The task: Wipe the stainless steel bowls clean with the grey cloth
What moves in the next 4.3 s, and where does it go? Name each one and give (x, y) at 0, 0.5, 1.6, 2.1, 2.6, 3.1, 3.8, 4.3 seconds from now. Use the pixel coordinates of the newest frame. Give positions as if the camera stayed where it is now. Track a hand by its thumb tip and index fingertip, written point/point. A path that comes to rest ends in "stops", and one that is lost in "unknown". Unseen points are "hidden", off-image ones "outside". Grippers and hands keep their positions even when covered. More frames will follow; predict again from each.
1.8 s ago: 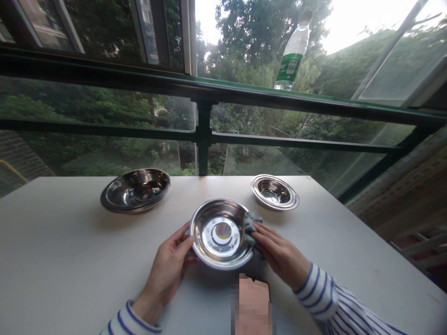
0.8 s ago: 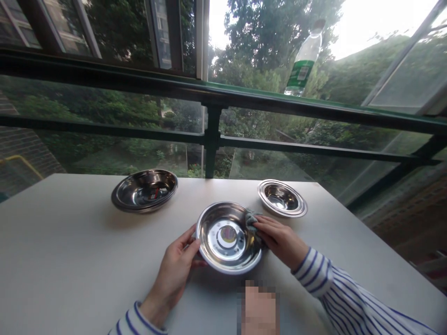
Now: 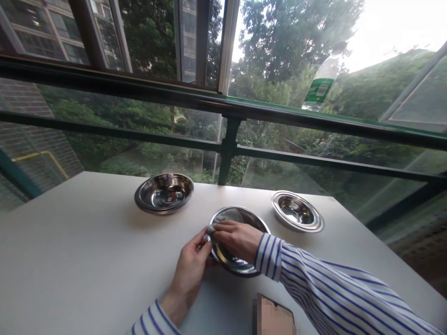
stainless steel bowl with round sticker: (240, 241) (241, 245) (242, 239) (238, 231) (237, 235) (243, 240) (244, 245) (243, 239)
grey cloth: (212, 230) (228, 207) (217, 226) (211, 245) (216, 255) (228, 267) (239, 273) (215, 250)
right hand: (219, 241)/(213, 242) (231, 217)/(225, 217) (218, 228)/(214, 222) (213, 254)/(206, 245) (228, 272)/(215, 263) (233, 273)/(223, 265) (239, 270)/(236, 273) (220, 264)/(209, 260)

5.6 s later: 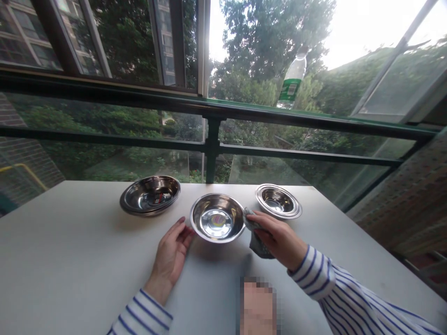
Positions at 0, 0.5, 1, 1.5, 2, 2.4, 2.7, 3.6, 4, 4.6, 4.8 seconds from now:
stainless steel bowl with round sticker: (218, 219) (219, 216) (219, 216) (219, 216) (219, 216) (219, 216) (222, 216) (235, 213) (239, 218) stops
grey cloth: (257, 238) (260, 242) (264, 255) (263, 260) stops
left hand: (184, 225)/(185, 219) (193, 230)/(194, 221) (191, 229)/(193, 221) (194, 230)/(196, 220) (193, 226)/(195, 218) (198, 232)/(200, 225) (202, 227)/(203, 219) (215, 211)/(219, 207) (211, 203)/(207, 199) (237, 187)/(234, 194) (247, 191)/(243, 187)
right hand: (258, 228)/(245, 220) (264, 240)/(256, 227) (272, 241)/(270, 232) (278, 254)/(274, 253) (280, 228)/(275, 225) (237, 205)/(238, 203) (239, 210)/(240, 209) (249, 218)/(249, 217) (273, 205)/(270, 208) (300, 191)/(296, 194) (298, 197)/(292, 199)

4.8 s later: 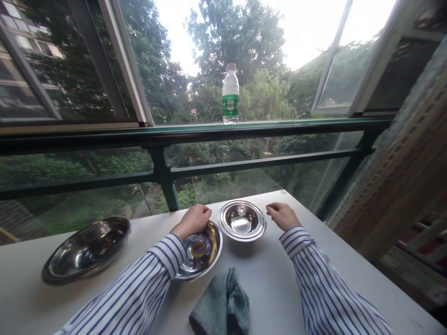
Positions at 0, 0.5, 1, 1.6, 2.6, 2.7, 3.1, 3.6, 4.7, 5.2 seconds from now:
stack of small steel bowls: (242, 221) (242, 222) (243, 216) (232, 211) (194, 231) (193, 232) (192, 232) (191, 234) (192, 245) (193, 248)
right hand: (268, 208)/(264, 210) (262, 213)/(263, 220) (266, 211)/(262, 216) (258, 202)/(254, 205) (226, 223)/(225, 227) (226, 223)/(224, 228) (226, 223)/(223, 225) (223, 222)/(222, 224) (225, 231)/(224, 235) (224, 234)/(224, 237)

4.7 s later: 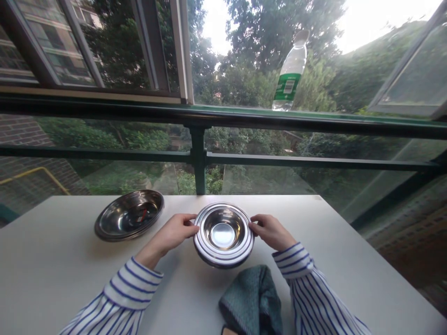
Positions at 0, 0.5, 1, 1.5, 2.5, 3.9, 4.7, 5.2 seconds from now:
stainless steel bowl with round sticker: (223, 242) (223, 242) (223, 242) (224, 242) (224, 242) (267, 226) (275, 223) (276, 225)
stack of small steel bowls: (223, 233) (224, 235) (224, 235) (223, 236) (223, 236) (269, 220) (276, 218) (276, 221)
left hand: (203, 230)/(207, 225) (205, 233)/(208, 230) (202, 233)/(205, 228) (203, 236)/(202, 225) (201, 238)/(199, 226) (243, 221)/(243, 221) (253, 219)/(253, 218) (250, 220)/(249, 220)
right hand: (250, 224)/(247, 227) (249, 227)/(247, 229) (250, 228)/(247, 226) (251, 229)/(246, 225) (250, 233)/(248, 224) (288, 214)/(282, 221) (286, 213)/(285, 210) (289, 212)/(289, 209)

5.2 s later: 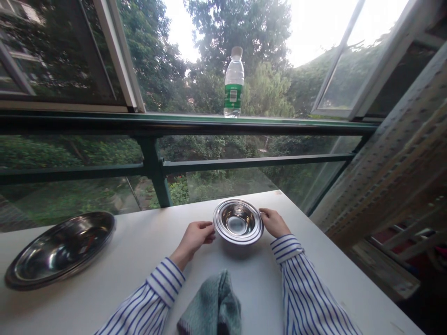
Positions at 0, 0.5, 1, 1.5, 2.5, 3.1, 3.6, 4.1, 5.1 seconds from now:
grey cloth: (212, 305) (212, 305) (214, 308) (218, 291) (175, 314) stops
stainless steel bowl with red-marked label: (61, 248) (61, 248) (61, 248) (61, 248) (61, 248) (61, 248) (73, 249) (75, 249) (61, 239)
left hand: (217, 226)/(218, 226) (195, 267)/(196, 264) (196, 311)/(196, 306) (168, 316)/(174, 308) (77, 300)/(93, 292) (33, 268)/(49, 262) (43, 262)/(57, 260) (43, 266)/(58, 264) (20, 254)/(28, 250)
right hand: (256, 211)/(256, 208) (252, 223)/(248, 218) (228, 276)/(225, 261) (236, 261)/(235, 249) (147, 273)/(151, 276) (132, 235)/(138, 232) (129, 226)/(135, 220) (130, 224)/(136, 218) (133, 219)/(140, 219)

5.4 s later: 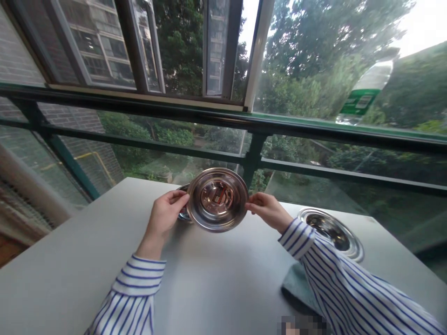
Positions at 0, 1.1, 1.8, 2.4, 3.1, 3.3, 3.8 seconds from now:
grey cloth: (300, 287) (300, 287) (328, 295) (384, 293) (319, 252) (316, 251) (323, 250)
stainless steel bowl with red-marked label: (217, 199) (262, 248) (292, 267) stops
left hand: (193, 195)/(189, 195) (229, 235)/(228, 230) (231, 233)/(227, 228) (270, 237)/(262, 227) (273, 225)/(272, 220) (272, 228)/(271, 222) (276, 234)/(273, 224)
right hand: (241, 205)/(248, 206) (284, 239)/(277, 235) (310, 270)/(305, 254) (326, 254)/(317, 240) (296, 237)/(286, 220) (300, 234)/(289, 224) (301, 231)/(291, 224)

